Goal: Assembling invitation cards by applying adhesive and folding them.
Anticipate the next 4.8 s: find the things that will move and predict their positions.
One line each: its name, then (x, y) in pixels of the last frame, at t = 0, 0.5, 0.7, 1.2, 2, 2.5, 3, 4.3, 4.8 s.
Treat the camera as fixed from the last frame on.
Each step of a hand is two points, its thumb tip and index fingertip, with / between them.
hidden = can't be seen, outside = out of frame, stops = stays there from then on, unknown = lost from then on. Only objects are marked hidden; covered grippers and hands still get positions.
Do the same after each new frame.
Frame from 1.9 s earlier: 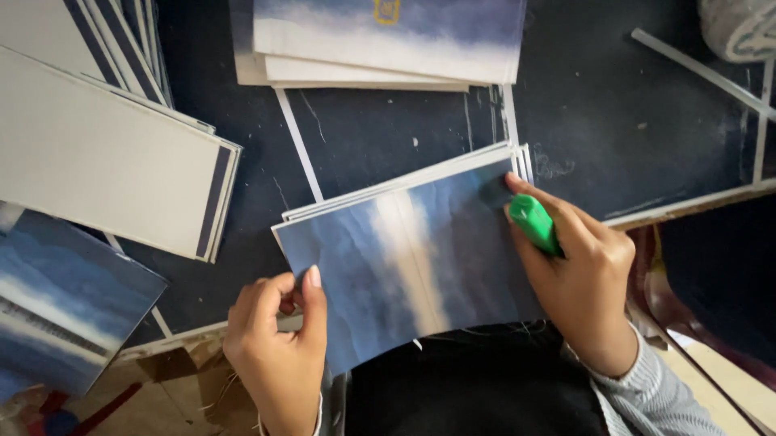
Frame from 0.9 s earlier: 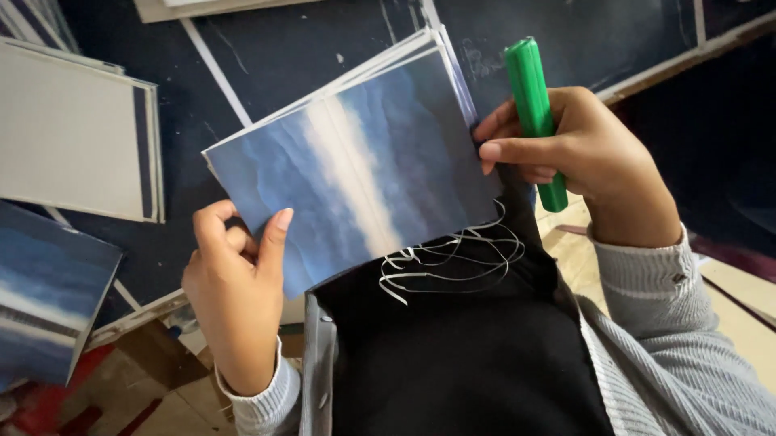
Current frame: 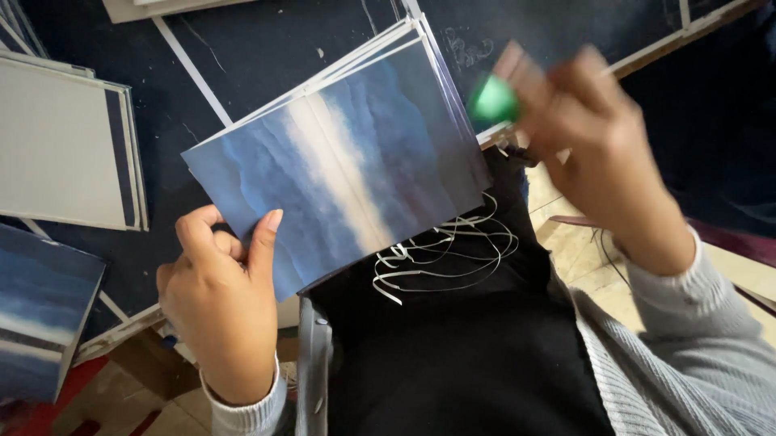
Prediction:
green plastic lighter-shaped tool: (500, 102) (426, 40) (405, 198) (256, 174) (416, 182) (339, 148) (258, 112) (327, 137) (351, 23)
blue gatefold invitation card: (335, 167) (344, 175) (352, 169) (381, 150) (362, 152) (376, 143) (369, 140) (362, 157) (369, 147)
blue gatefold invitation card with white back: (51, 145) (51, 145) (51, 145) (51, 145) (51, 145) (51, 145) (51, 145) (51, 145) (18, 114)
left hand: (279, 217)/(221, 225) (298, 216)/(221, 248) (292, 218)/(230, 251) (311, 272)/(263, 258) (315, 284)/(215, 237) (281, 281)/(279, 312) (288, 264)/(280, 295) (341, 227)/(255, 170) (25, 131)/outside
right hand: (511, 128)/(513, 129) (423, 49)/(395, 34) (421, 170)/(375, 171) (284, 163)/(216, 172) (403, 232)/(411, 142) (646, 17)/(670, 103) (328, 155)/(259, 124) (355, 157)/(333, 133) outside

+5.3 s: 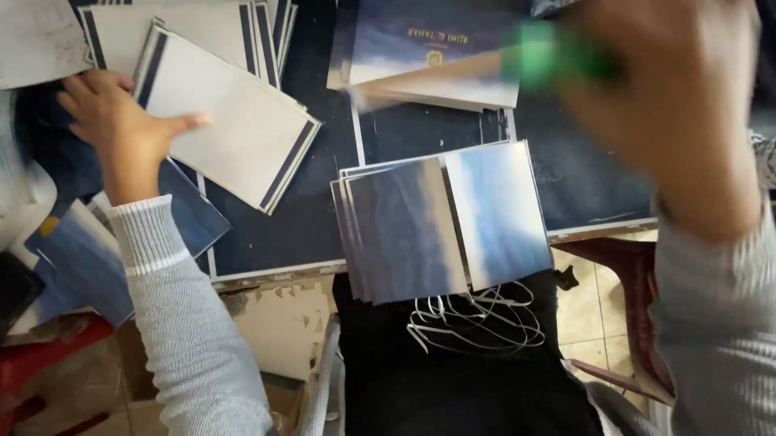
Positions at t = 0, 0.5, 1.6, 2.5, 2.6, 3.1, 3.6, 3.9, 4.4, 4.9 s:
green plastic lighter-shaped tool: (560, 57) (507, 291) (322, 225) (439, 276) (434, 283) (450, 302) (536, 290) (726, 280) (532, 316) (565, 301)
navy cover board with brown cardboard back: (449, 78) (454, 206) (512, 246) stops
blue gatefold invitation card with white back: (224, 119) (152, 101) (239, 119) (380, 163) (430, 163) (457, 179) (504, 230) (392, 246) (76, 250) (278, 335)
stack of white cards with navy edges: (227, 124) (190, 167) (240, 128) stops
thin white adhesive backing strips: hidden hidden hidden hidden hidden hidden hidden (560, 202) (395, 244) hidden
left hand: (204, 118)/(120, 91) (42, 123)/(46, 122) (232, 210)/(243, 140) (360, 251)/(391, 275) (364, 249)/(391, 283) (378, 285)/(398, 240) (460, 334)/(464, 280) (327, 267)/(320, 287) (52, 324)/(36, 330) (234, 270)/(232, 265)
right hand: (576, 61)/(581, 51) (486, 277)/(488, 260) (326, 172)/(325, 167) (423, 253)/(423, 256) (426, 259)/(424, 260) (433, 278)/(433, 275) (464, 338)/(491, 327) (630, 259)/(662, 276) (513, 337)/(527, 326) (527, 339)/(509, 302)

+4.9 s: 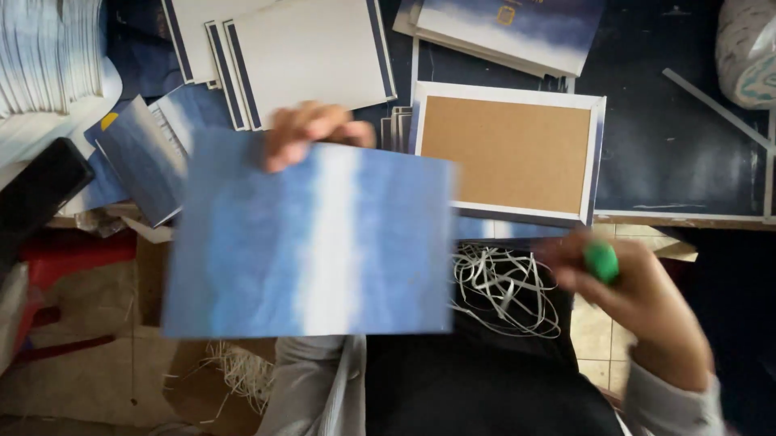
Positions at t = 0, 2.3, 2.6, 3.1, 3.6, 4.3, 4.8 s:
green plastic lighter-shaped tool: (600, 260) hidden (768, 273) (636, 230) (593, 198) stops
navy cover board with brown cardboard back: (506, 155) (494, 173) (484, 168) (468, 175) stops
blue gatefold invitation card with white back: (315, 236) hidden (572, 266) (486, 202) (486, 182) (486, 178) (488, 173)
left hand: (285, 169)/(281, 167) (492, 207)/(512, 162) (432, 188)/(449, 169) (400, 204)/(385, 214) (394, 179)/(385, 200) (398, 172)/(391, 192) (413, 155)/(400, 175)

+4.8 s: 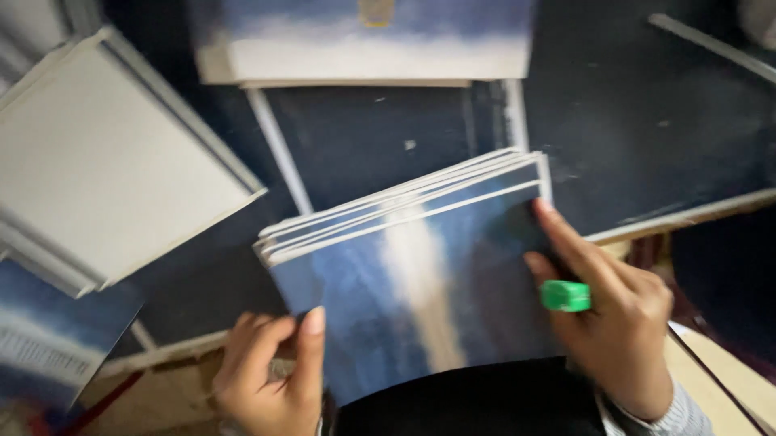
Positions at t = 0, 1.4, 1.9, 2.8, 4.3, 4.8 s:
green plastic lighter-shaped tool: (566, 296) (529, 274) (519, 435) (547, 305) (568, 271) (558, 268)
blue gatefold invitation card with white back: (422, 294) (504, 366) (402, 357) (416, 301) (427, 296) (423, 294)
left hand: (312, 310)/(307, 333) outside (321, 318)/(333, 342) (300, 326)/(301, 349) (306, 311)/(297, 348) (320, 305)/(298, 346)
right hand: (537, 256)/(544, 210) (516, 255)/(525, 203) (504, 341)/(500, 314) (523, 260)/(533, 214) (536, 235)/(542, 194) (533, 237)/(534, 195)

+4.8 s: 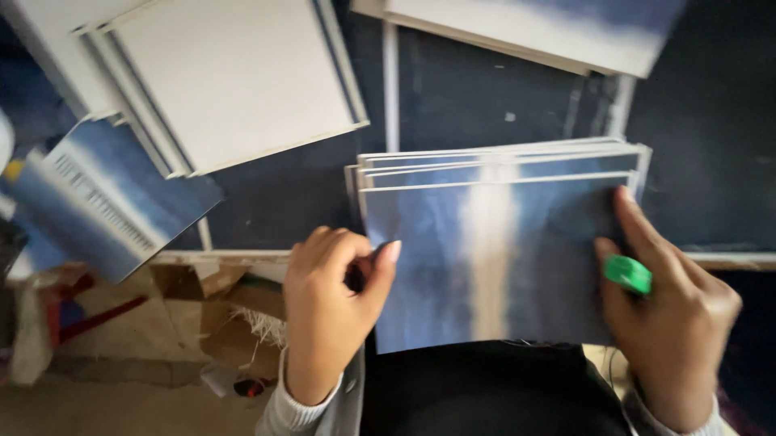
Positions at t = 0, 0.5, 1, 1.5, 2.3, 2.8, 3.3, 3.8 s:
green plastic lighter-shaped tool: (628, 274) (618, 269) (695, 261) (686, 304) (624, 296) (441, 277) (380, 303) (598, 324)
blue gatefold invitation card with white back: (491, 263) (492, 262) (493, 262) (483, 250) (485, 262) (490, 274) (491, 271) (501, 263)
left hand: (394, 245)/(364, 276) (395, 248)/(368, 275) (390, 243)/(370, 263) (382, 234)/(363, 261) (398, 240)/(354, 273) (364, 274)/(349, 296) (394, 356)/(335, 309) (434, 338)/(389, 298)
right hand: (607, 240)/(623, 198) (607, 245)/(625, 196) (617, 265)/(646, 202) (599, 301)/(620, 315) (636, 287)/(599, 268) (474, 270)/(440, 262) (422, 290)/(358, 283) (545, 333)/(616, 286)

